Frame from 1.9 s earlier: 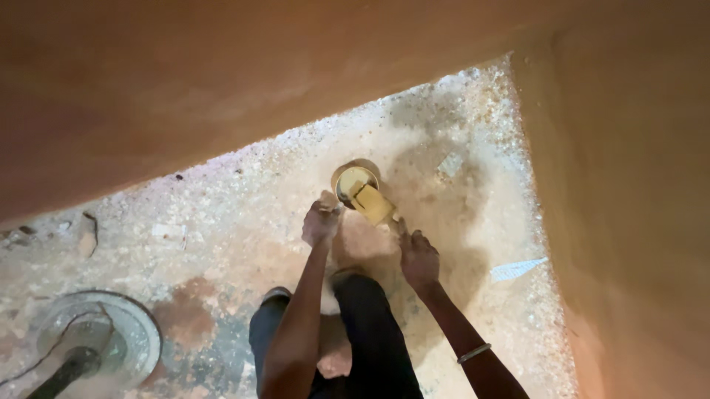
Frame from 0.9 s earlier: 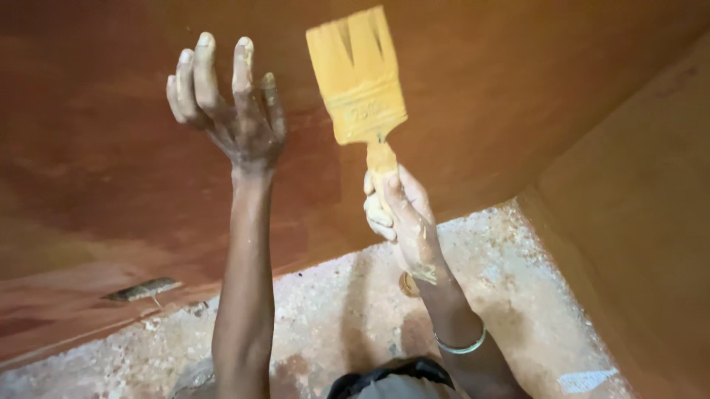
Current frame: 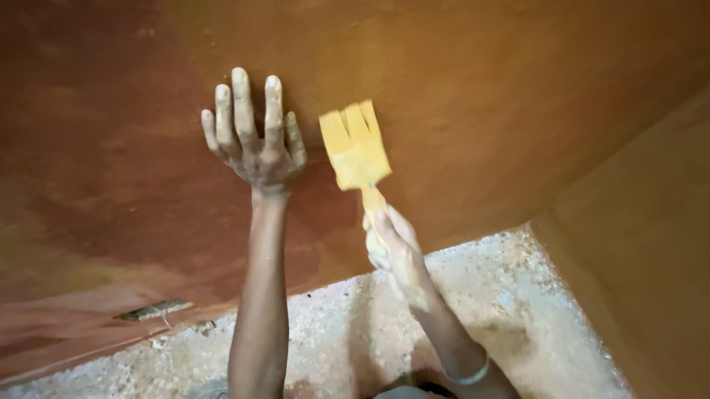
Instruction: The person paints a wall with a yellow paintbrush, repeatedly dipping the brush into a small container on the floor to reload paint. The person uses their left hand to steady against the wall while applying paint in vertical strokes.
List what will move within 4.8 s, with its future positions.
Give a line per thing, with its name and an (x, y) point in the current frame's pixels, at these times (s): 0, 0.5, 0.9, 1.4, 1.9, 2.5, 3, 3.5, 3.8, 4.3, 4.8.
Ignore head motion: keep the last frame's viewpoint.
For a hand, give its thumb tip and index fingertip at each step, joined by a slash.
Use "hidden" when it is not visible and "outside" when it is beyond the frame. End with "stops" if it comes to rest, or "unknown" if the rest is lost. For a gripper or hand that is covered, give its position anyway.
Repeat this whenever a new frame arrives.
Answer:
yellow paintbrush: (364, 172) (369, 175) (356, 172) (350, 141) (347, 136) (340, 185) (334, 185) (328, 170) (316, 169) (315, 183) (309, 174)
left hand: (288, 109)/(274, 77) (286, 109)/(275, 79) (284, 109)/(275, 77) (283, 107)/(272, 76) (267, 114)/(258, 78) (249, 122)/(244, 85) (244, 123)/(244, 87) (245, 123)/(225, 87) (238, 124)/(222, 87) (249, 144)/(219, 94) (231, 155)/(209, 101)
right hand: (378, 202)/(363, 219) (386, 210)/(371, 226) (370, 203)/(356, 215) (365, 183)/(351, 198) (363, 177)/(351, 195) (353, 216)/(339, 232) (353, 220)/(335, 224) (347, 216)/(330, 199) (331, 199)/(315, 206) (334, 223)/(316, 218) (325, 214)/(310, 227)

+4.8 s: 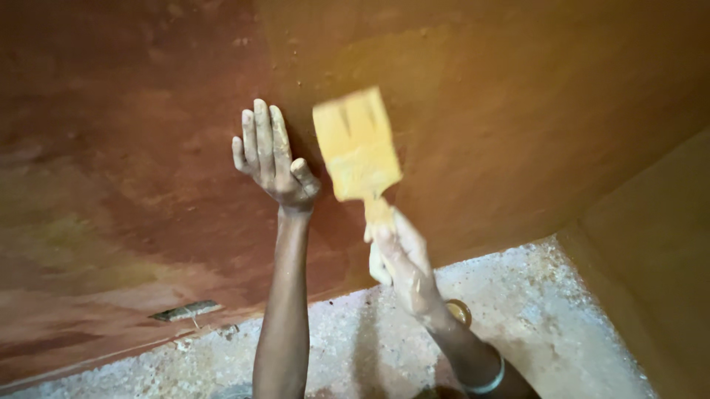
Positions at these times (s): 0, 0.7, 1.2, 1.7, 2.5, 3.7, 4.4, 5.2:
yellow paintbrush: (367, 177) (349, 162) (347, 183) (356, 177) (430, 163) (439, 174) (447, 154) (385, 180)
left hand: (293, 158)/(272, 107) (296, 156)/(271, 109) (292, 157)/(271, 107) (291, 150)/(272, 107) (376, 200)/(319, 162) (369, 203)/(322, 163) (351, 185)/(289, 130) (320, 186)/(278, 104)
right hand: (384, 216)/(365, 229) (363, 196)/(349, 208) (360, 215)/(348, 225) (372, 211)/(363, 224) (454, 209)/(438, 221) (457, 206)/(438, 223) (469, 214)/(448, 224) (405, 223)/(380, 230)

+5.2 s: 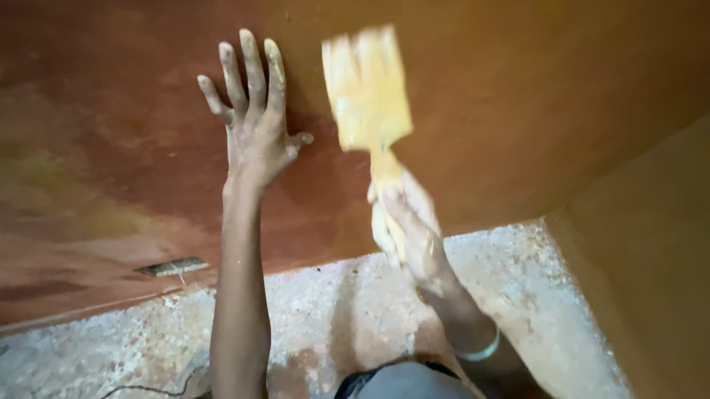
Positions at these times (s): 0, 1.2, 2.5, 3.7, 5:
yellow paintbrush: (375, 127) (346, 123) (379, 87) (442, 94) (510, 60)
left hand: (311, 140)/(267, 43) (311, 135)/(251, 51) (329, 131)/(252, 54) (356, 102)/outside (360, 63)/(419, 5)
right hand: (393, 172)/(367, 181) (362, 173)/(340, 179) (395, 154)/(371, 161) (455, 155)/(431, 165) (517, 124)/(489, 135)

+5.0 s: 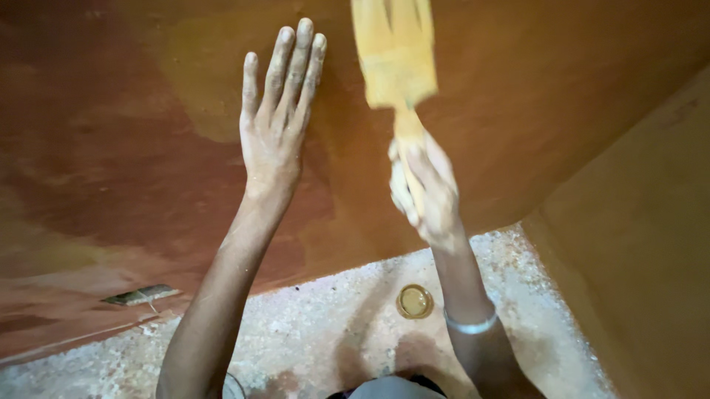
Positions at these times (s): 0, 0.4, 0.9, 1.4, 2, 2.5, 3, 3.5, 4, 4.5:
yellow paintbrush: (402, 86) (403, 99) (384, 82) (329, 102) (282, 188) (248, 181) (264, 173) (238, 132) (230, 110) (286, 130)
left hand: (272, 94)/(312, 41) (265, 100)/(300, 41) (242, 95)/(262, 44) (267, 149)/(166, 74) (251, 150)/(182, 90) (199, 131)/(181, 100) (198, 134)/(182, 102) (195, 132)/(176, 101) (195, 126)/(175, 105) (241, 138)/(206, 113)
right hand: (416, 145)/(396, 156) (420, 155)/(399, 162) (399, 143)/(383, 155) (347, 159)/(336, 173) (294, 219)/(285, 234) (261, 226)/(251, 222) (281, 226)/(268, 219) (251, 190)/(241, 190) (250, 179)/(246, 180) (302, 172)/(290, 183)

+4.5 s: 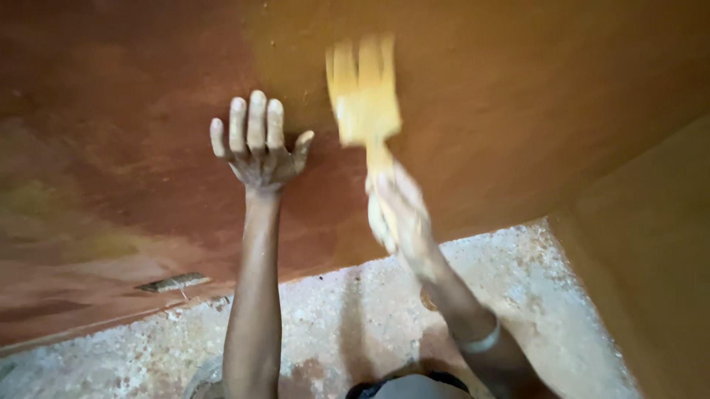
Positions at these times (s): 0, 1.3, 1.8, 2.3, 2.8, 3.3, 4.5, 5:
yellow paintbrush: (371, 124) (451, 150) (450, 216) (449, 293) (445, 301) (446, 304) (471, 311) (454, 305)
left hand: (308, 131)/(277, 104) (375, 136)/(358, 108) (398, 222)/(390, 209) (420, 329)/(414, 315) (438, 324)/(430, 303) (432, 329)/(427, 308) (430, 328)/(426, 306) (428, 334)/(426, 312)
right hand: (388, 169)/(368, 180) (464, 181)/(446, 191) (465, 246)/(461, 249) (460, 304)/(461, 298) (449, 302)/(450, 302) (459, 311)/(458, 307) (488, 320)/(485, 320) (474, 325)/(463, 311)

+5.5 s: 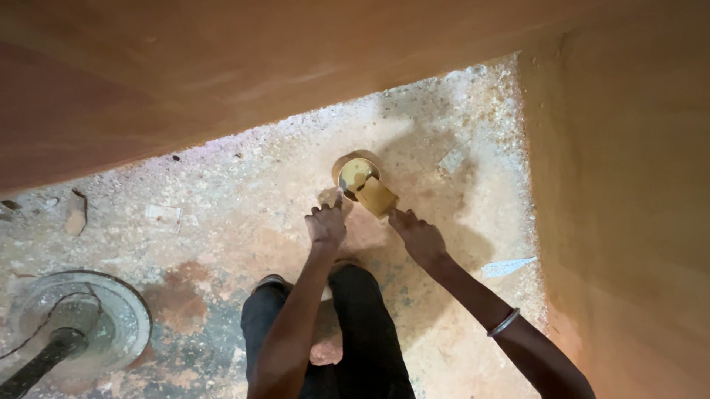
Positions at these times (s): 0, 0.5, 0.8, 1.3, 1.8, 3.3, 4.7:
yellow paintbrush: (382, 202) (384, 199) (376, 193) (381, 194) (373, 195) (360, 230) (87, 325)
left hand: (338, 224)/(336, 191) (339, 223)/(337, 192) (338, 222)/(337, 193) (337, 220)/(338, 196) (338, 221)/(338, 192) (255, 217)/(228, 182) unknown
right hand: (410, 233)/(395, 211) (404, 225)/(399, 204) (398, 207)/(396, 199) (410, 211)/(406, 211) (399, 221)/(397, 203) (365, 275)/(365, 248) outside/(168, 314)

